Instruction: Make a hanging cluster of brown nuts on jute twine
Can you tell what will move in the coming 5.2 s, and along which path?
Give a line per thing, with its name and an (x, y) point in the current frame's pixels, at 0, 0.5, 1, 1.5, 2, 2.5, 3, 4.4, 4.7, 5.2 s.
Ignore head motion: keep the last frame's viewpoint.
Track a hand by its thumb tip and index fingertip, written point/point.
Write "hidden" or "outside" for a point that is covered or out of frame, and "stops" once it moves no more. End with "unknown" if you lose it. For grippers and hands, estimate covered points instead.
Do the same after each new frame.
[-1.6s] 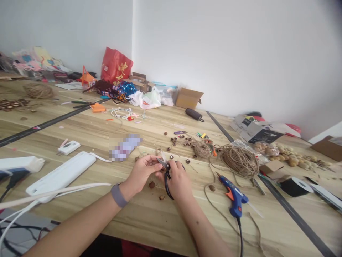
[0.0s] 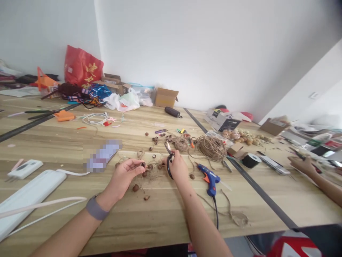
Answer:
black-handled scissors: (170, 157) (177, 160) (179, 169) (171, 167) stops
brown nut shell: (144, 165) (138, 164) (139, 165) (139, 165) (140, 163) (138, 161) (142, 164) stops
small dark brown nut: hidden hidden hidden hidden (161, 150) (147, 161) (145, 164) stops
left hand: (145, 167)/(142, 163) (140, 162)/(141, 159) (142, 164)/(143, 163) (142, 163)/(143, 164) (142, 163)/(141, 160) (140, 162)/(140, 156) (141, 166)/(144, 160) (143, 166)/(141, 159) (143, 167)/(142, 160) (143, 167)/(141, 163)
right hand: (165, 158)/(171, 154) (174, 159)/(181, 156) (175, 165)/(180, 163) (178, 152)/(178, 151) (160, 153)/(160, 148) (146, 166)/(144, 161) (145, 168)/(145, 164) (144, 166)/(141, 163) (143, 167)/(142, 161) (143, 166)/(144, 161)

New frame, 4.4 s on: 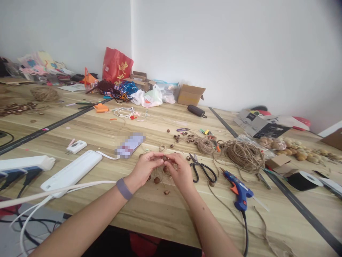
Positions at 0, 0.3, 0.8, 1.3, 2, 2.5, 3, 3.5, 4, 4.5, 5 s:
black-handled scissors: (200, 166) (200, 166) (200, 166) (200, 166) (200, 166) (194, 166) (176, 161) (169, 165) (169, 166) stops
right hand: (166, 162)/(163, 158) (165, 162)/(164, 156) (165, 161)/(167, 157) (168, 160)/(168, 156) (165, 162)/(165, 161) (197, 171)/(200, 165) (170, 160)/(173, 155) (161, 168)/(167, 160) (163, 166)/(167, 163) (162, 165)/(168, 166) (163, 165)/(168, 167)

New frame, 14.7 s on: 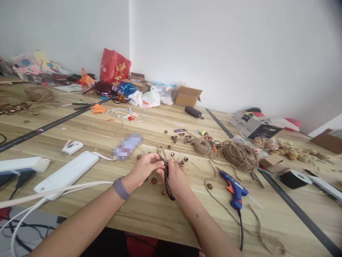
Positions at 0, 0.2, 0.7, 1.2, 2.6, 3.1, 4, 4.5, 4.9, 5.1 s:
left hand: (167, 163)/(163, 163) (167, 163)/(162, 162) (165, 162)/(161, 160) (165, 161)/(164, 156) (165, 162)/(161, 161) (166, 161)/(161, 159) (165, 163)/(161, 163) (165, 160)/(164, 154) stops

